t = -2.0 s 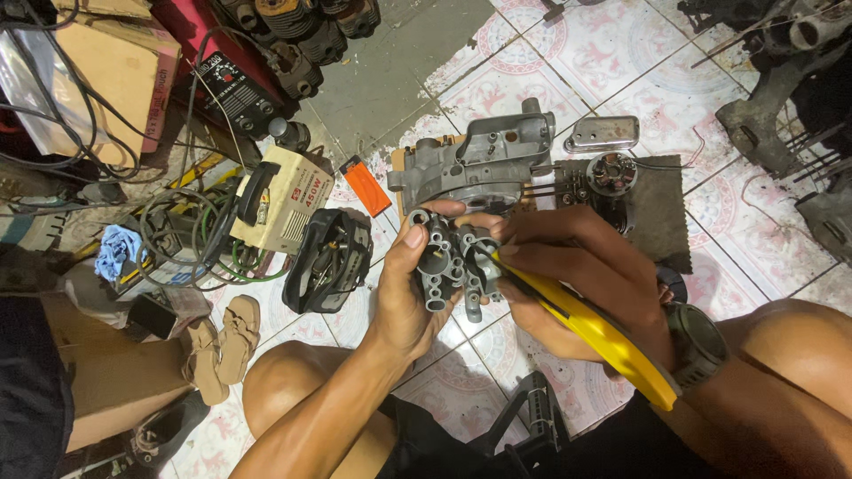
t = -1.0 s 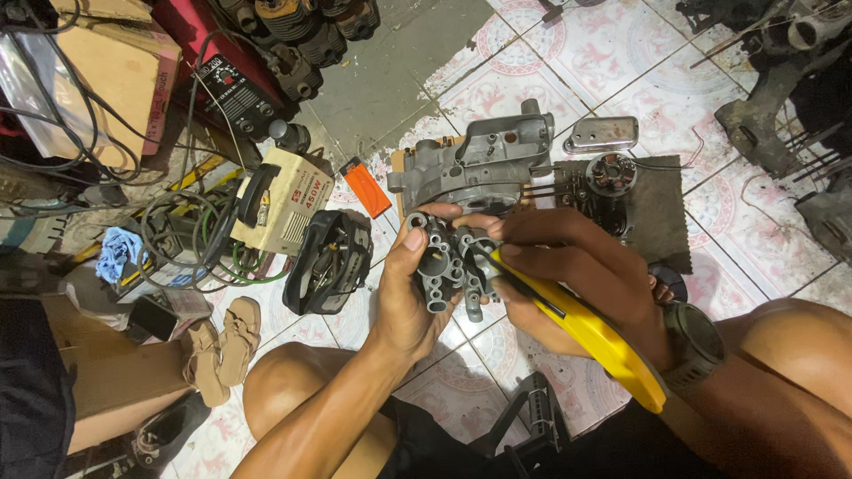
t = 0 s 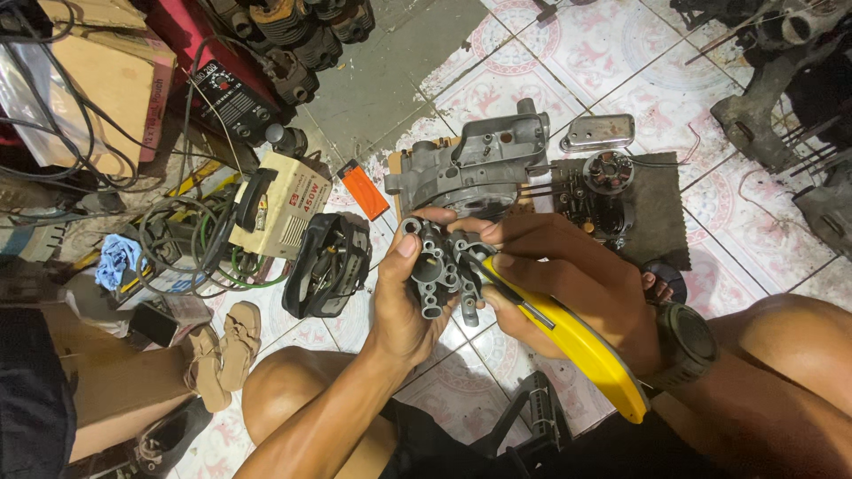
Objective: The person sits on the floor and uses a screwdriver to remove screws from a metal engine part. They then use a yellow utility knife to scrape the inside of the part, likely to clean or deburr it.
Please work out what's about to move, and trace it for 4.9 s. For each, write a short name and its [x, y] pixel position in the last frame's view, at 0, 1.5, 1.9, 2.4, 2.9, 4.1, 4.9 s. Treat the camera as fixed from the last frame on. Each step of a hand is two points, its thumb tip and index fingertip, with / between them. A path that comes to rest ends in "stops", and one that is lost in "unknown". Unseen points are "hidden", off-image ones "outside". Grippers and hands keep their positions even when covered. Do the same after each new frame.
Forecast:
yellow utility knife: [572, 334] [628, 274] [631, 274] [630, 280] [607, 318] [589, 335] [587, 337]
left hand: [414, 241]/[448, 222] [427, 252]/[458, 228] [428, 253]/[461, 228] [428, 251]/[462, 229] stops
right hand: [492, 295]/[500, 267] [522, 270]/[531, 241] [524, 267]/[531, 243] [520, 275]/[532, 245] [503, 271]/[518, 262] [502, 286]/[515, 272] [501, 291]/[513, 277]

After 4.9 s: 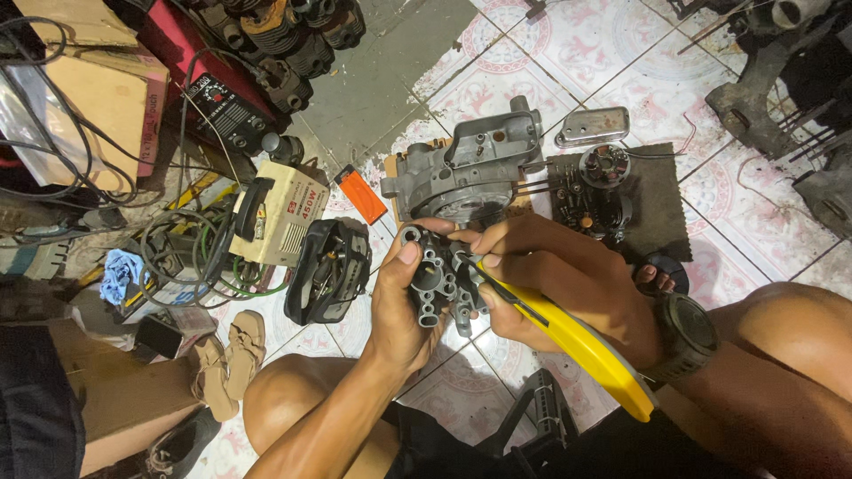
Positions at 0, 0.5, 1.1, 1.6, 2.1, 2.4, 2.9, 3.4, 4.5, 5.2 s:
right hand: [485, 292]/[496, 277] [484, 286]/[504, 283] [484, 290]/[486, 276] [486, 290]/[494, 277] [489, 294]/[495, 273] [486, 287]/[492, 271] [482, 292]/[488, 271] [484, 293]/[489, 269] [493, 292]/[499, 268] [485, 277]/[493, 259]

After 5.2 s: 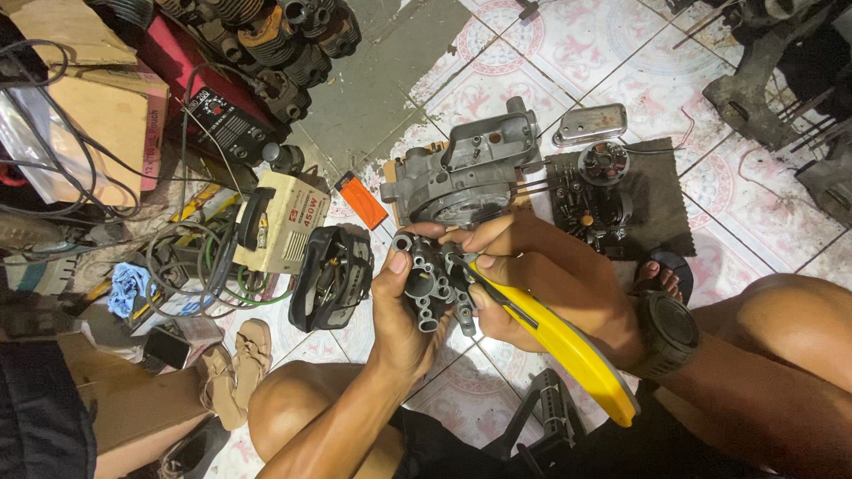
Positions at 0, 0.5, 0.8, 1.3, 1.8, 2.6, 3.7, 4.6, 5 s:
yellow utility knife: [558, 338] [557, 340] [556, 339] [556, 339] [558, 338] [559, 337] [592, 332] [590, 349] [580, 353]
right hand: [476, 280]/[483, 263] [474, 280]/[484, 266] [476, 290]/[486, 264] [473, 295]/[474, 269] [472, 286]/[478, 265] [472, 304]/[473, 268] [489, 293]/[506, 278] [494, 299]/[500, 304] [493, 314]/[498, 289]

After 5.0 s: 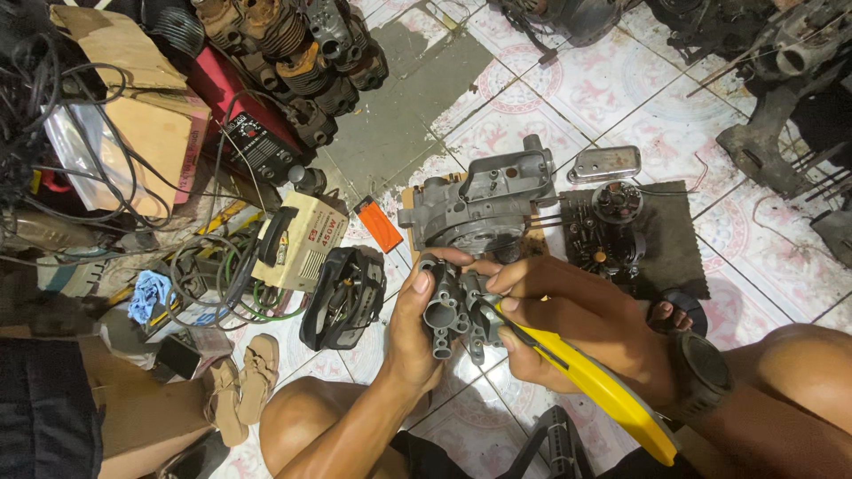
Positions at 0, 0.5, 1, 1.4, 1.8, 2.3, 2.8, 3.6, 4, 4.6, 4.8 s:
yellow utility knife: [592, 381] [589, 383] [581, 384] [580, 384] [576, 383] [575, 381] [575, 384] [575, 374] [575, 375] [582, 377] [585, 377]
left hand: [427, 279]/[466, 264] [427, 272]/[469, 264] [426, 270]/[468, 263] [424, 270]/[464, 262] [424, 268]/[466, 260] [425, 269]/[466, 260] [426, 269]/[468, 261] [429, 263]/[468, 260] stops
right hand: [511, 339]/[517, 316] [502, 333]/[505, 320] [501, 340]/[502, 320] [501, 326]/[506, 316] [504, 327]/[509, 313] [501, 321]/[507, 318] [496, 337]/[500, 316] [499, 324]/[502, 311] [494, 332]/[499, 315] [496, 339]/[498, 322] [497, 341]/[500, 327]

